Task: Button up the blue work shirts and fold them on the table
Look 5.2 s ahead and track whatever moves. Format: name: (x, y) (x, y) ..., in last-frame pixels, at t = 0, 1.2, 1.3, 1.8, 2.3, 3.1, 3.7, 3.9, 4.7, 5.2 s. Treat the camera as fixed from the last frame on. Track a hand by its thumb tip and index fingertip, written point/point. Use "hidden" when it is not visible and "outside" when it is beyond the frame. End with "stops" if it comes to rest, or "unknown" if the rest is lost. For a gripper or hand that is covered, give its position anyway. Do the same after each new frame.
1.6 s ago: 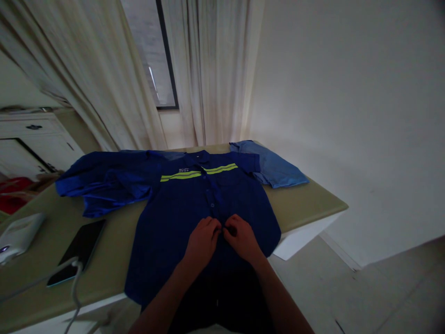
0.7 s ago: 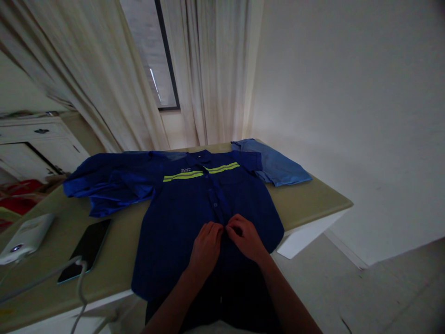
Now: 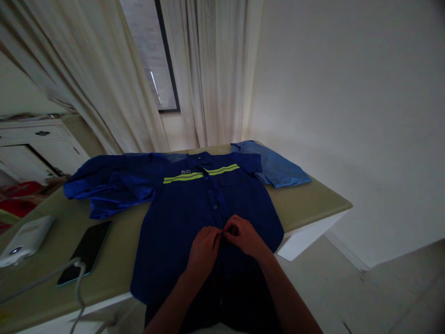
left hand: (217, 234)/(223, 235) (219, 230)/(219, 233) (219, 230)/(220, 231) (219, 234)/(221, 236) (220, 232)/(221, 233) (218, 254)/(220, 232) (217, 265)/(226, 257) (218, 271)/(226, 269) (207, 188)/(204, 181) unknown
right hand: (226, 235)/(224, 233) (225, 226)/(223, 227) (224, 225)/(223, 228) (232, 232)/(228, 214) (232, 230)/(228, 216) (220, 250)/(216, 234) (219, 236)/(214, 225) (219, 231)/(214, 225) (215, 247)/(213, 224) (208, 233)/(215, 229)

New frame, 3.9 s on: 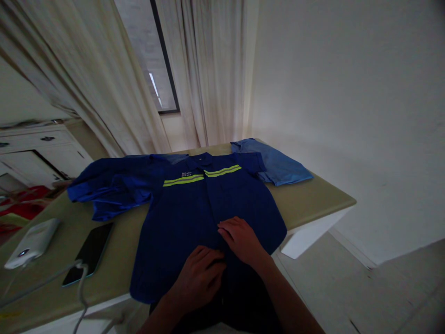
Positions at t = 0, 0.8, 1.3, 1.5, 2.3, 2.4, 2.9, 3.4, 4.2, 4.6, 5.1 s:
left hand: (219, 271)/(227, 268) (208, 187)/(205, 181) unknown
right hand: (219, 231)/(215, 225) (216, 247)/(214, 223) (209, 233)/(216, 229) (212, 215)/(218, 209) (231, 163)/(231, 158) (234, 161)/(233, 159) (248, 164)/(243, 164) (198, 187)/(201, 177) (191, 182)/(198, 180) (161, 186)/(161, 184) (181, 165)/(179, 172)

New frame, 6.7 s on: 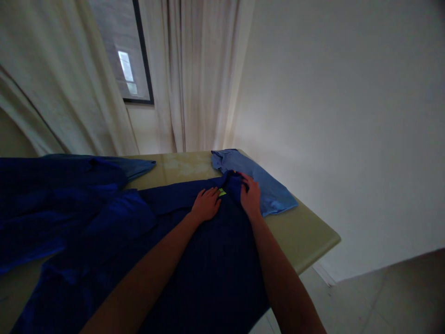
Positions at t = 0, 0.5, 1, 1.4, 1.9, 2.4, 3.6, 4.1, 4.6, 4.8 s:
dark blue work shirt with yellow stripes: (177, 250) (172, 253) (172, 250) (172, 254) (170, 256) (167, 271) (158, 273) (168, 228) (159, 285) (164, 275)
left hand: (220, 201)/(222, 193) (218, 205)/(222, 199) (236, 217)/(229, 225) (204, 186)/(203, 184) (199, 190)/(196, 181) (171, 270)/(176, 245) outside (58, 283)/(57, 273) outside/(10, 333) (113, 267)/(122, 238)
right hand: (243, 187)/(240, 175) (224, 205)/(208, 192) (228, 203)/(217, 202) (225, 213)/(216, 209) (206, 209)/(204, 194) (212, 204)/(212, 197) (261, 201)/(250, 205) (247, 226)/(254, 215) (258, 247)/(256, 234) (214, 235)/(207, 213)

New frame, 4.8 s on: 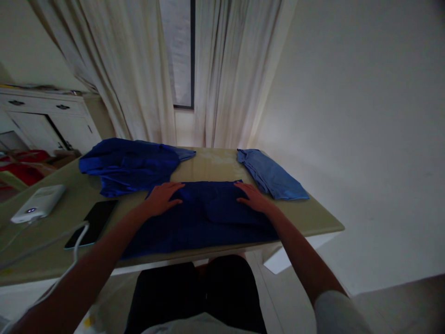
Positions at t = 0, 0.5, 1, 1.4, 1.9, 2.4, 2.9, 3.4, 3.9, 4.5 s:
dark blue work shirt with yellow stripes: (205, 213) (200, 217) (198, 214) (200, 214) (202, 217) (200, 218) (207, 232) (227, 238) (252, 243) (293, 205)
left hand: (181, 200)/(184, 188) (171, 181)/(170, 182) (181, 186)/(181, 184) (175, 182)/(175, 184) (176, 184)/(175, 185) (182, 191)/(185, 185) (204, 200)/(202, 198) (241, 206)/(245, 204) (242, 203)/(237, 199) (264, 188)/(264, 189)
right hand: (237, 199)/(233, 186) (243, 177)/(243, 178) (237, 179)/(238, 175) (235, 176)/(236, 182) (240, 174)/(244, 181) (231, 206)/(230, 194) (270, 225)/(275, 216) (276, 211)/(272, 196) (278, 217)/(267, 204) (301, 146)/(300, 143)

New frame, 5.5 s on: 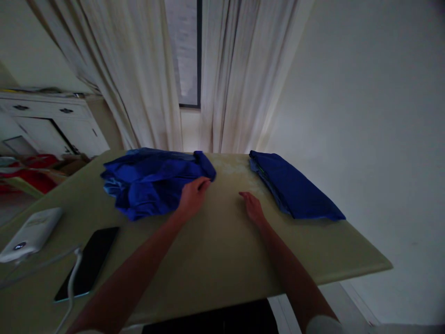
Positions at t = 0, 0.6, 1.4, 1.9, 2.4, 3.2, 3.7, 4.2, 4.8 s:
dark blue work shirt with yellow stripes: (156, 181) (208, 215) (207, 282) (236, 260) (235, 254) (232, 239) (228, 224) (226, 222) (218, 227)
left hand: (207, 185)/(210, 184) (196, 219)/(194, 215) (187, 221)/(184, 208) (186, 208)/(182, 197) (154, 173)/(153, 168) (198, 185)/(198, 182) (179, 174)/(175, 172) (200, 192)/(193, 184) (192, 201)/(194, 195)
right hand: (247, 192)/(239, 193) (251, 240)/(249, 220) (220, 203)/(220, 198) unknown

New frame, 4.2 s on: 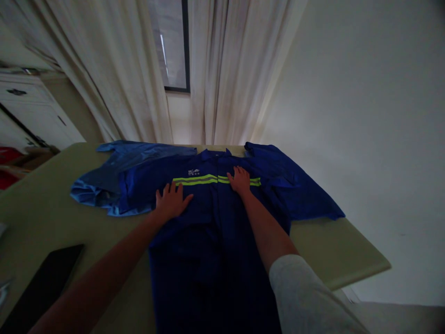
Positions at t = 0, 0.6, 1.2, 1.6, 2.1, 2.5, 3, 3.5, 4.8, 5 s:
dark blue work shirt with yellow stripes: (219, 225) (209, 235) (211, 267) (213, 265) (213, 262) (213, 252) (217, 252) (217, 252) (212, 251) (213, 253)
left hand: (188, 192)/(181, 183) (179, 204)/(181, 196) outside/(141, 291) outside/(144, 322) outside/(201, 330) outside (234, 262)/(229, 265) (231, 258)/(226, 259) (234, 304)/(241, 282) (228, 274)/(235, 270)
right hand: (229, 173)/(233, 167) outside/(198, 276) (317, 302)/(300, 268) (287, 304)/(278, 302) outside/(234, 307) (229, 258)/(228, 258) (243, 262)/(238, 262) (229, 278)/(230, 268) (225, 245)/(222, 237) (231, 239)/(231, 232)

